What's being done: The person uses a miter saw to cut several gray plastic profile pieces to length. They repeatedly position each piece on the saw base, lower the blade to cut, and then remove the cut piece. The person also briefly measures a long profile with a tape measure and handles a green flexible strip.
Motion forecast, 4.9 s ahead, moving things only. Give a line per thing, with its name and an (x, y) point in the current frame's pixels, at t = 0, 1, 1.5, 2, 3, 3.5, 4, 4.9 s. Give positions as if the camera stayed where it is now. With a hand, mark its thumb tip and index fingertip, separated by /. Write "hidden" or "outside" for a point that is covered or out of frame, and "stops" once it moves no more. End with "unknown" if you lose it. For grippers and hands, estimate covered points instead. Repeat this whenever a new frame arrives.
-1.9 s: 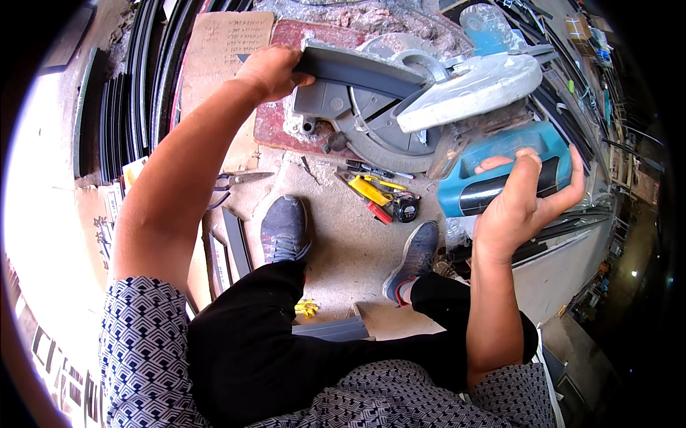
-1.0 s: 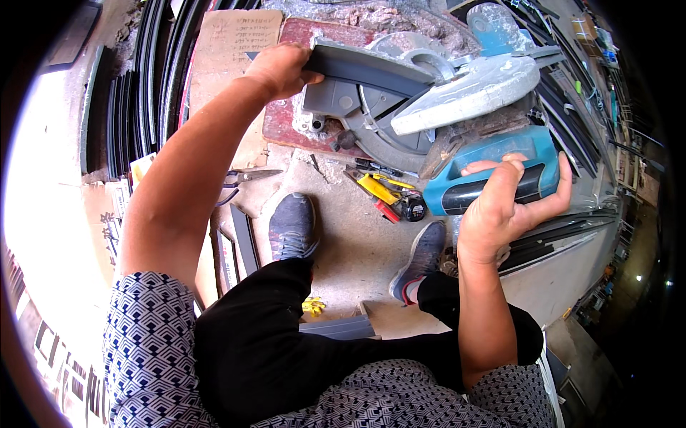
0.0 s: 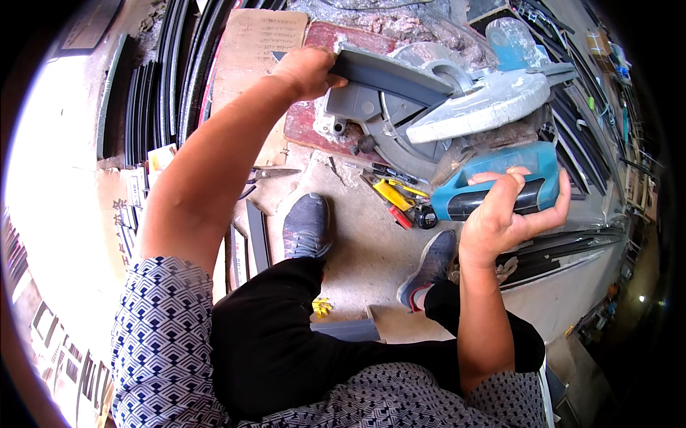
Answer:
gray plastic profile piece: (371, 71) (368, 72) (368, 71) (367, 71) (375, 73) (362, 95) (347, 126) (358, 129)
miter saw head with teal handle: (490, 135) (481, 135) (478, 137) (473, 138) (555, 119) (568, 104) stops
left hand: (341, 80)/(325, 67) (343, 81)/(328, 68) (341, 81)/(327, 62) (342, 81)/(327, 62) (339, 79)/(327, 60) (323, 105)/(311, 87) (302, 155)/(288, 131) (312, 162)/(296, 135)
right hand: (513, 172)/(558, 168) (503, 176)/(549, 172) (493, 177)/(544, 172) (482, 178)/(534, 174) (618, 134)/(616, 125) (626, 110)/(617, 108) stops

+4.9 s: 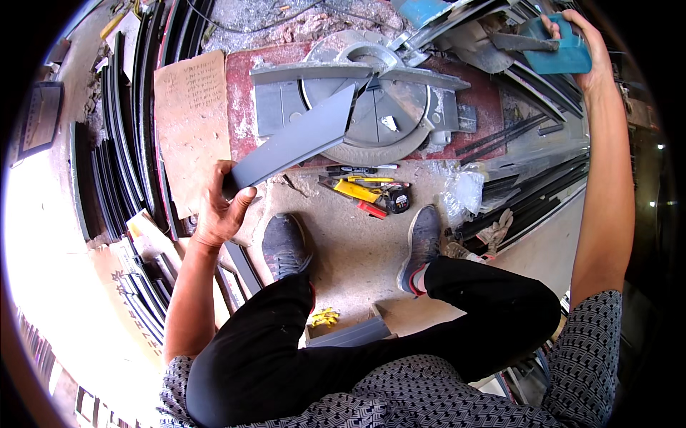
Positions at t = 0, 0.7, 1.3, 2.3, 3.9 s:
gray plastic profile piece: (292, 142) (296, 148) (292, 135) (320, 124) (307, 152)
miter saw head with teal handle: (498, 32) (496, 31) (496, 34) (497, 53) (478, 58)
left hand: (258, 188)/(238, 168) (259, 188)/(239, 169) (255, 185)/(239, 170) (289, 156)/(270, 141) (282, 190)/(266, 177)
right hand: (561, 11)/(552, 14) (561, 10)/(550, 14) (562, 7)/(555, 6) (562, 8)/outside (555, 2)/(555, 3)

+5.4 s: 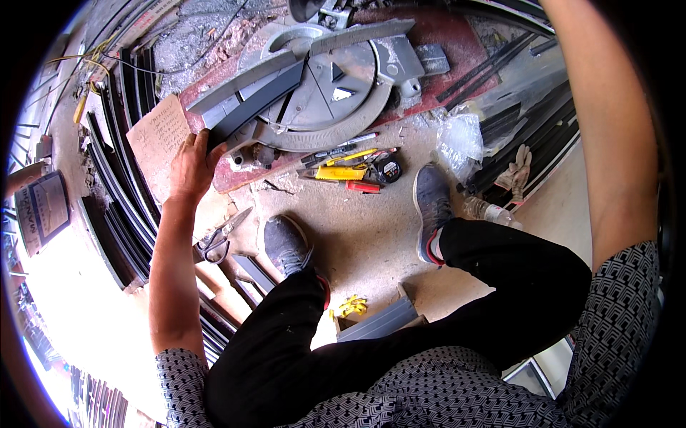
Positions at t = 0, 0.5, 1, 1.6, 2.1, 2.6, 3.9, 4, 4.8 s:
gray plastic profile piece: (252, 106) (250, 106) (245, 111) (245, 147) (255, 152) (262, 154) (311, 165) (314, 165) (334, 189)
small white and gray profile offcut: (342, 94) (342, 94) (342, 94) (342, 94) (355, 90) (377, 98) hidden hidden hidden
small dark gray triangular offcut: (337, 73) (337, 73) (337, 73) (337, 73) (361, 84) (385, 97) hidden hidden hidden
left hand: (223, 146)/(206, 132) (219, 144)/(204, 128) (217, 148)/(204, 134) (231, 194)/(216, 185) (240, 199)/(224, 189) (241, 207)/(227, 193) (268, 218)/(245, 194) (271, 219)/(248, 194) (290, 236)/(276, 198)

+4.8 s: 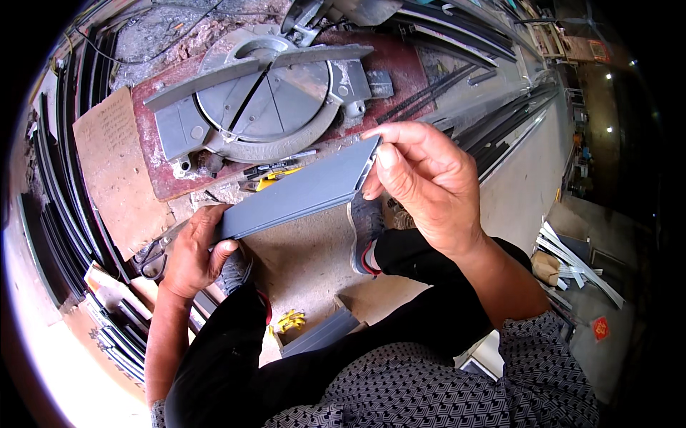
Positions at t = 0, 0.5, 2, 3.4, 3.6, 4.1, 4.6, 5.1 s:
gray plastic profile piece: (296, 196) (297, 197) (280, 194) (266, 185) (264, 176) (275, 167) (210, 158) (193, 115)
left hand: (241, 245)/(225, 206) (242, 241)/(228, 203) (229, 231)/(208, 201) (226, 220)/(202, 186) (235, 211)/(210, 175) (239, 208)/(216, 172) (195, 187)/(174, 162) (166, 142)/(154, 126)
right hand: (382, 156)/(367, 139) (386, 153)/(363, 145) (370, 167)/(357, 145) (386, 138)/(375, 131) (398, 133)/(389, 127) (396, 133)/(387, 126) (382, 139)/(376, 133) (418, 96)/(408, 92)

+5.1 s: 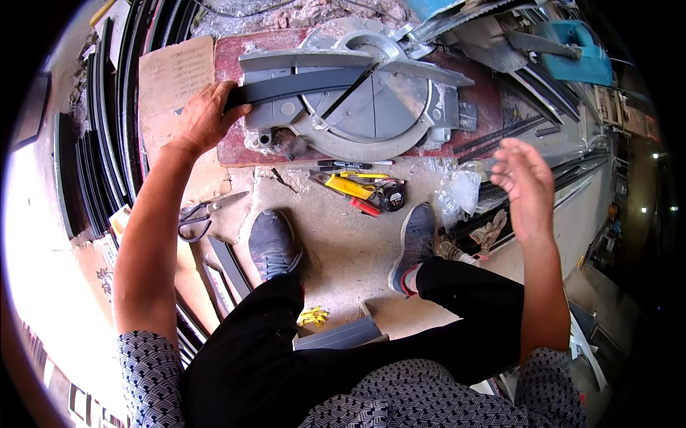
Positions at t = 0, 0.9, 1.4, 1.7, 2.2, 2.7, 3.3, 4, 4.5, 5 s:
gray plastic profile piece: (281, 88) (290, 77) (290, 78) (292, 77) (286, 74) stops
miter saw head with teal handle: (509, 32) (510, 38) (513, 35) (514, 54) (463, 87) (424, 99) (406, 104) stops
left hand: (245, 107)/(234, 86) (249, 92)/(238, 71) stops
right hand: (513, 150)/(503, 141) (582, 14)/(569, 14) (580, 21)/(566, 23) (582, 43)/(574, 43) (528, 99)/(549, 84) (474, 133)/(521, 104) (444, 146)/(501, 116) stops

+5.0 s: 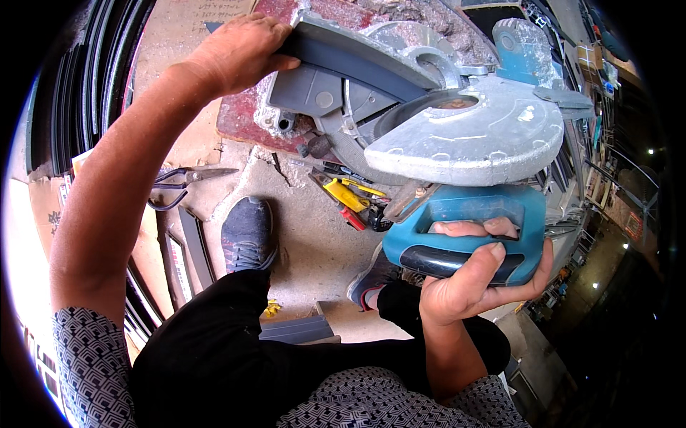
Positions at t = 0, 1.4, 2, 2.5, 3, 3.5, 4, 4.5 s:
miter saw head with teal handle: (468, 169) (494, 172) (512, 172) (518, 171) (495, 172) (487, 172) stops
right hand: (496, 241)/(546, 230) (539, 243)/(576, 229) (567, 244)/(588, 223) (569, 245)/(591, 223) (537, 247)/(572, 228) (527, 246)/(566, 227) stops

